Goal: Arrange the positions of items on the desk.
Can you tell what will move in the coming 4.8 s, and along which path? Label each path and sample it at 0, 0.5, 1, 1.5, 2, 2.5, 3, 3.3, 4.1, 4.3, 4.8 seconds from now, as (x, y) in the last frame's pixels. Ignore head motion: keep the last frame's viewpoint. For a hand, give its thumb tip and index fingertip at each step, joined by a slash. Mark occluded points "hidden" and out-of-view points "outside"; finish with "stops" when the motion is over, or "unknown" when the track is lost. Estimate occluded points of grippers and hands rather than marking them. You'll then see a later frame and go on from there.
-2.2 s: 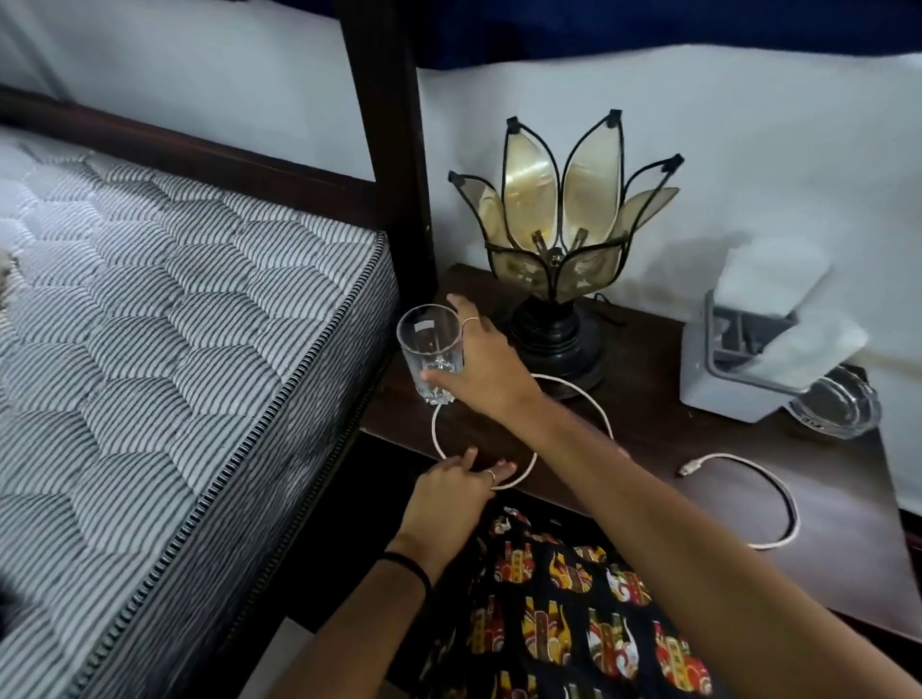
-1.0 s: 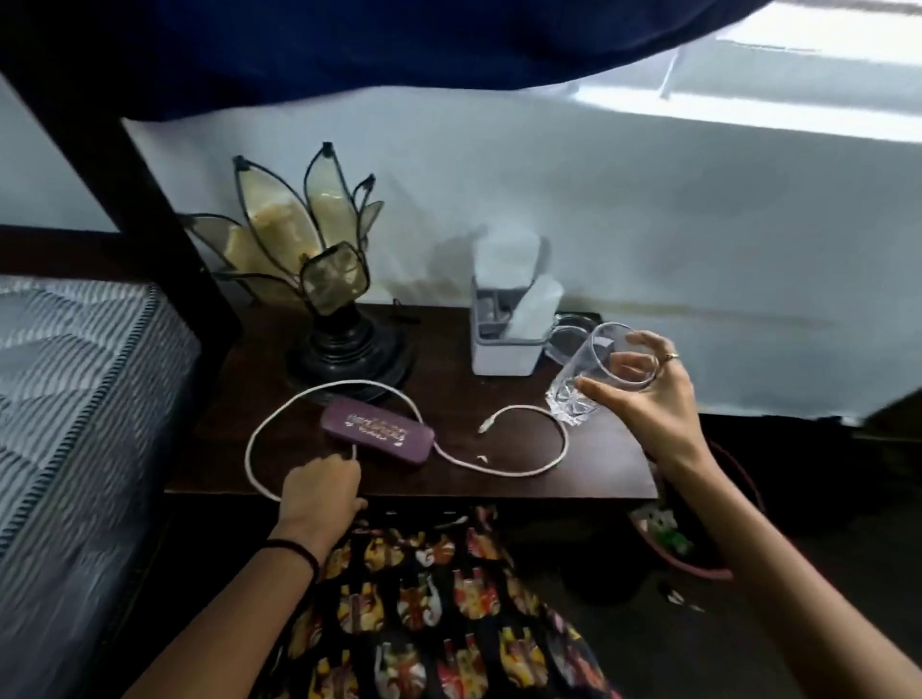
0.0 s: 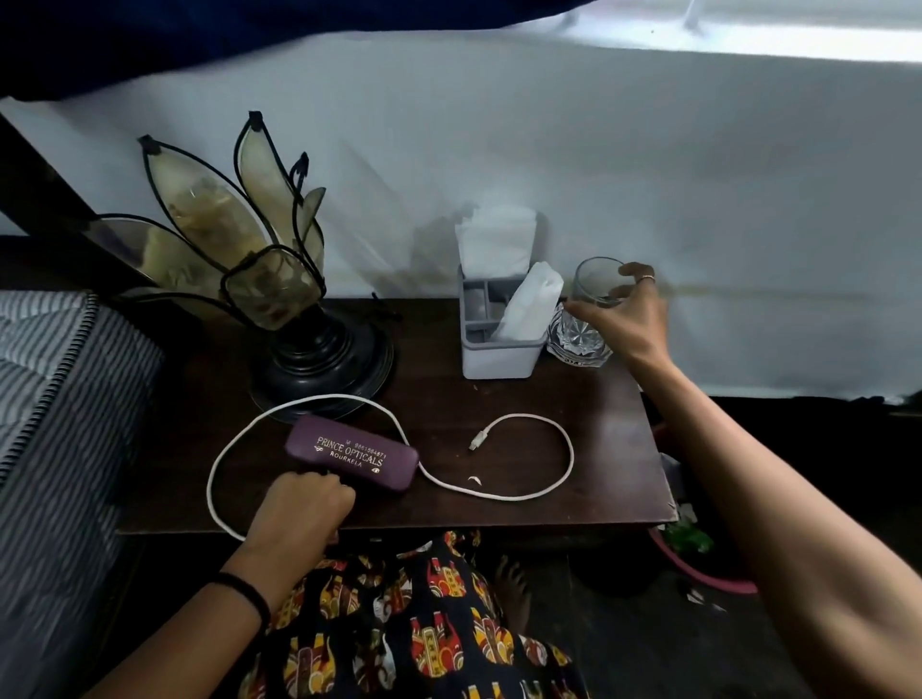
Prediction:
purple eyeglass case: (353, 451) (353, 451) (353, 451) (353, 451) (353, 451) (353, 451) (348, 450) (344, 443) (581, 390) (591, 389) (581, 386)
left hand: (334, 512)/(338, 498) (332, 503)/(340, 499) (329, 504)/(338, 509) (329, 503)/(345, 509) (328, 507)/(340, 510) (323, 512)/(339, 512) (324, 510)/(342, 515) (325, 505)/(341, 508) (321, 512)/(338, 514) (327, 512)/(334, 518) (322, 513)/(331, 518)
right hand: (565, 303)/(616, 273) (566, 306)/(626, 268) (483, 448)/(477, 433) (500, 482)/(483, 475) (693, 447)/(683, 440) (719, 433)/(742, 394) (381, 487)/(356, 427) (364, 480)/(318, 442) (603, 432)/(578, 365) (621, 428)/(590, 365) (622, 418)/(586, 371)

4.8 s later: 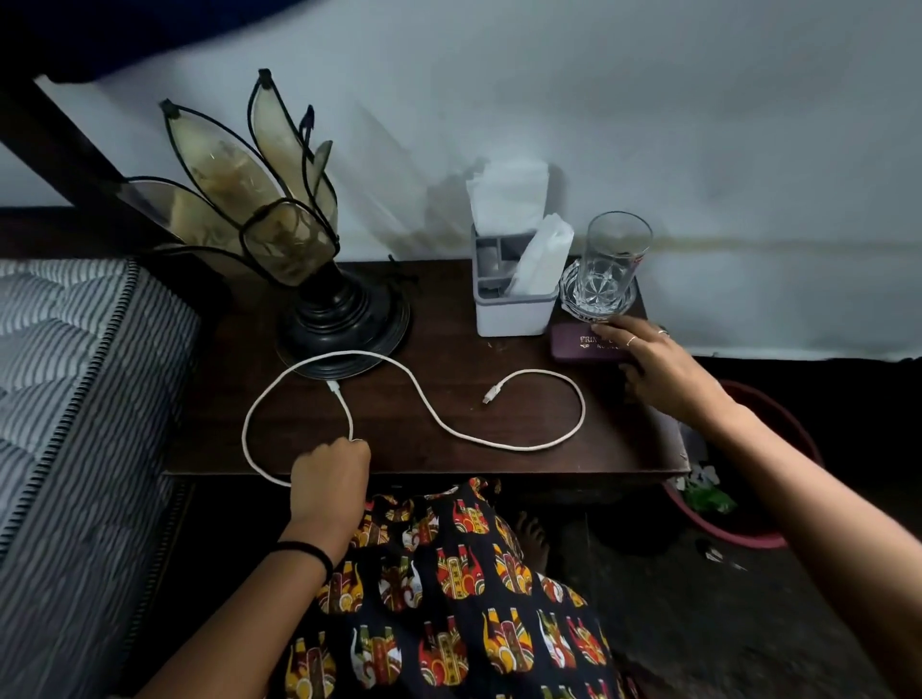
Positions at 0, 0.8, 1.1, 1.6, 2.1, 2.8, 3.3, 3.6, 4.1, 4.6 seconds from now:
purple eyeglass case: (596, 343) (618, 345) stops
lotus-shaped table lamp: (294, 241) (294, 241) (300, 248) (303, 249) (272, 247) (211, 246) (194, 241) (169, 229) (177, 226) (170, 231)
left hand: (344, 458)/(353, 464) (341, 380)/(315, 393) (319, 325)/(265, 289) (338, 285)/(313, 294) (308, 286)/(286, 296) (270, 281)/(248, 271) (261, 262)/(207, 251) (250, 263)/(189, 247) (250, 264)/(153, 231) (263, 319)/(155, 273)
right hand: (636, 373)/(600, 327) (391, 308)/(382, 269) (329, 338)/(351, 273) (356, 347)/(395, 288) (329, 344)/(367, 286) (290, 358)/(315, 299) (276, 281)/(290, 226) (190, 249)/(218, 176) (214, 256)/(237, 189) (326, 422)/(363, 407)

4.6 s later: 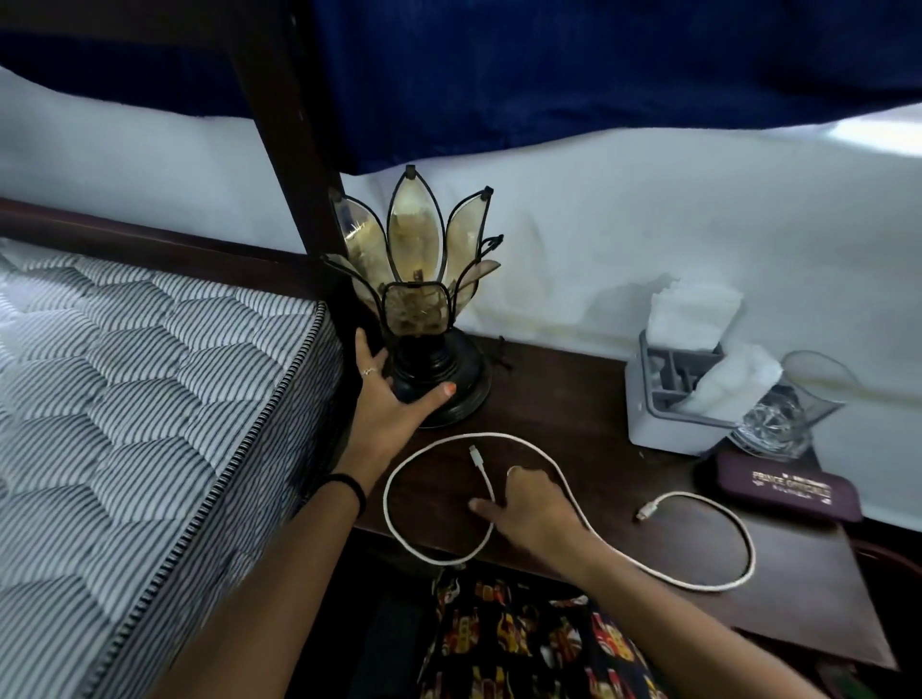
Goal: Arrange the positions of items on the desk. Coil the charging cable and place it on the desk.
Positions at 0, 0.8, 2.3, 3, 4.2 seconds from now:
lotus-shaped table lamp: (419, 303) (423, 324) stops
white charging cable: (559, 473) (590, 542) (720, 558) (658, 576) (609, 436)
left hand: (450, 388)/(364, 327) (619, 544)/(605, 593) (763, 658)/outside (719, 606)/outside (697, 536)/(705, 477)
right hand: (475, 501)/(508, 491) (642, 572)/(648, 577) (848, 667)/(848, 675) (752, 621)/(693, 644) outside/(715, 659)

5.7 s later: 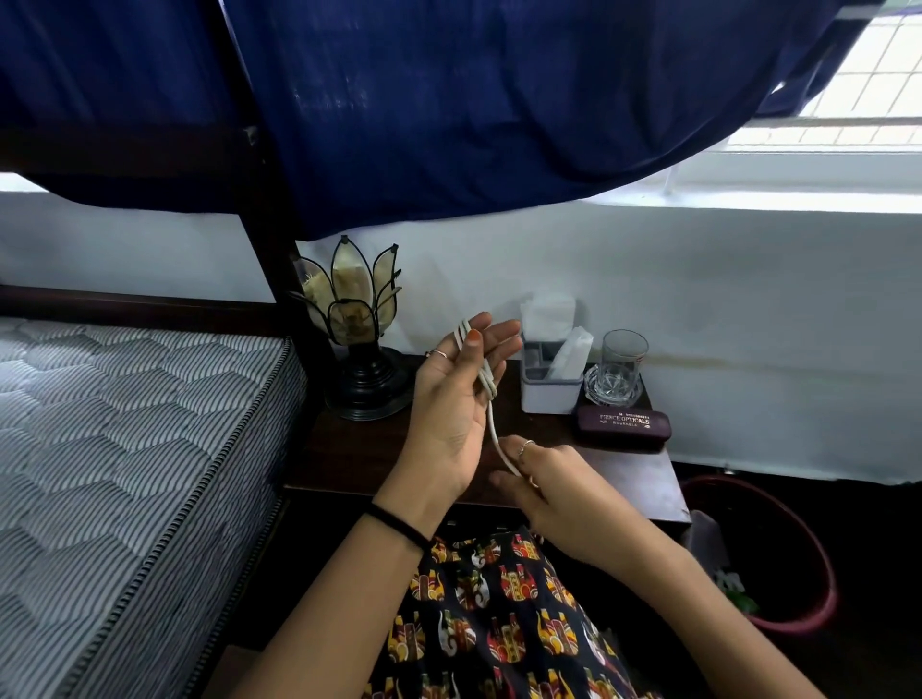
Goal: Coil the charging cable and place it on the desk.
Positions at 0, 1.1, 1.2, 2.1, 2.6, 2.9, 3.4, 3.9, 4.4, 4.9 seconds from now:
white charging cable: (486, 378) (529, 395) (532, 391) (503, 364) (533, 413) (525, 395) (526, 408) (546, 443) (534, 446) (542, 448)
left hand: (479, 334)/(498, 317) (513, 328)/(552, 373) (505, 326)/(554, 359) (518, 357)/(534, 353) (518, 355)/(553, 417) (497, 327)/(512, 381) (492, 346)/(505, 390) (532, 375)/(531, 427) (516, 381)/(522, 428) (516, 378)/(532, 432)
right hand: (485, 473)/(484, 480) (552, 340)/(546, 359) (558, 352)/(543, 373) (528, 421)/(523, 415) (544, 349)/(538, 352) (558, 356)/(542, 375) (564, 383)/(549, 394) (540, 423)/(523, 413) (551, 453)/(521, 435) (551, 457)/(547, 443)

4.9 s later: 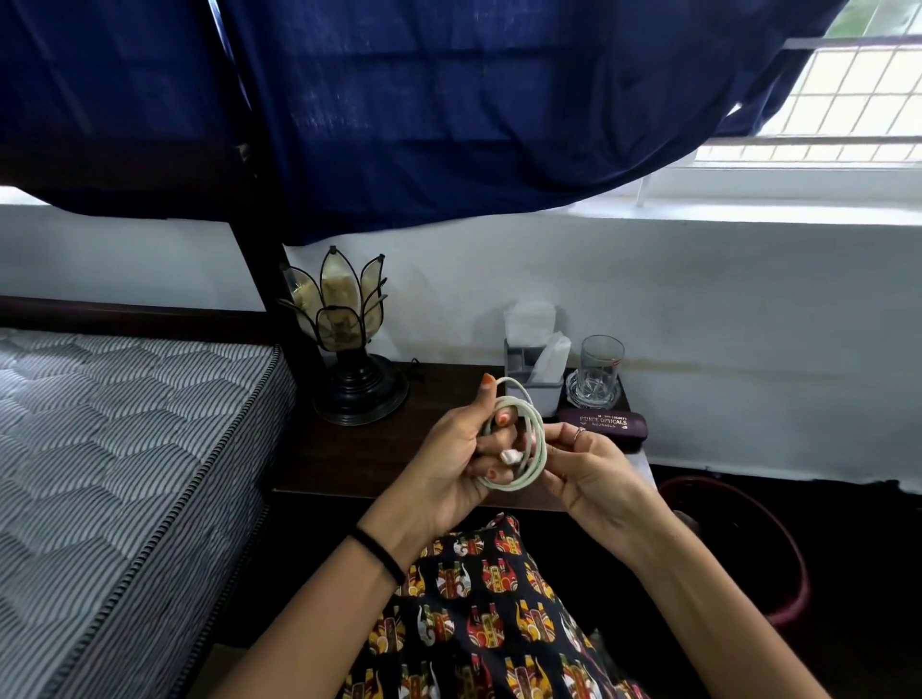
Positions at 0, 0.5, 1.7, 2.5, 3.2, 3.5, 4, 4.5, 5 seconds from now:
white charging cable: (514, 440) (496, 420) (473, 450) (509, 429) (508, 432) (517, 438) (510, 450) (491, 436) (488, 422)
left hand: (489, 375)/(502, 423) (469, 362)/(489, 407) (494, 396)/(478, 425) (499, 370)/(496, 400) (491, 375)/(504, 406) (502, 378)/(515, 410) (504, 390)/(512, 419) (466, 387)/(485, 413) (462, 379)/(482, 403)
right hand: (524, 449)/(520, 436) (489, 465)/(509, 390) (620, 405)/(609, 396) (517, 471)/(504, 476) (518, 438)/(507, 441) (511, 451)/(512, 420) (490, 470)/(511, 423) (470, 476)/(470, 444) (461, 469)/(454, 460)

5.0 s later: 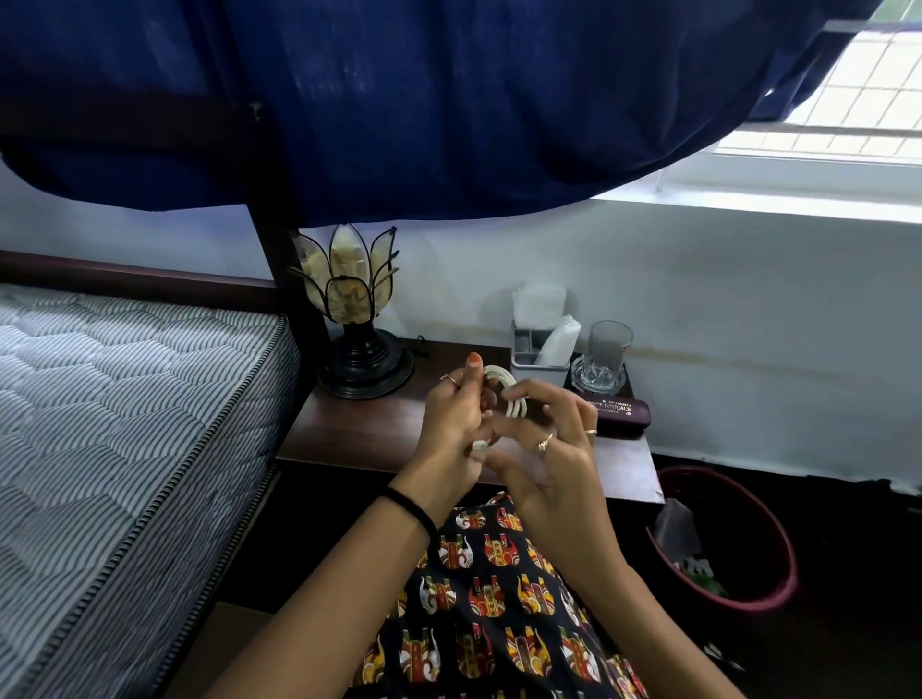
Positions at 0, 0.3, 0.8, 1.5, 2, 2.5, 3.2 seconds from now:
white charging cable: (503, 398) (504, 422) (518, 415) (508, 417) (496, 428) (463, 405) (454, 372)
left hand: (476, 355)/(496, 379) (482, 371)/(494, 405) (498, 371)/(512, 404) (486, 373)/(519, 387) (487, 427)/(501, 428) (452, 407)/(450, 403) (445, 364)/(440, 362)
right hand: (476, 442)/(469, 432) (503, 482)/(476, 472) (510, 466)/(484, 445) (492, 426)/(514, 397) (483, 436)/(513, 410) (463, 413)/(480, 393) (457, 373)/(467, 370)

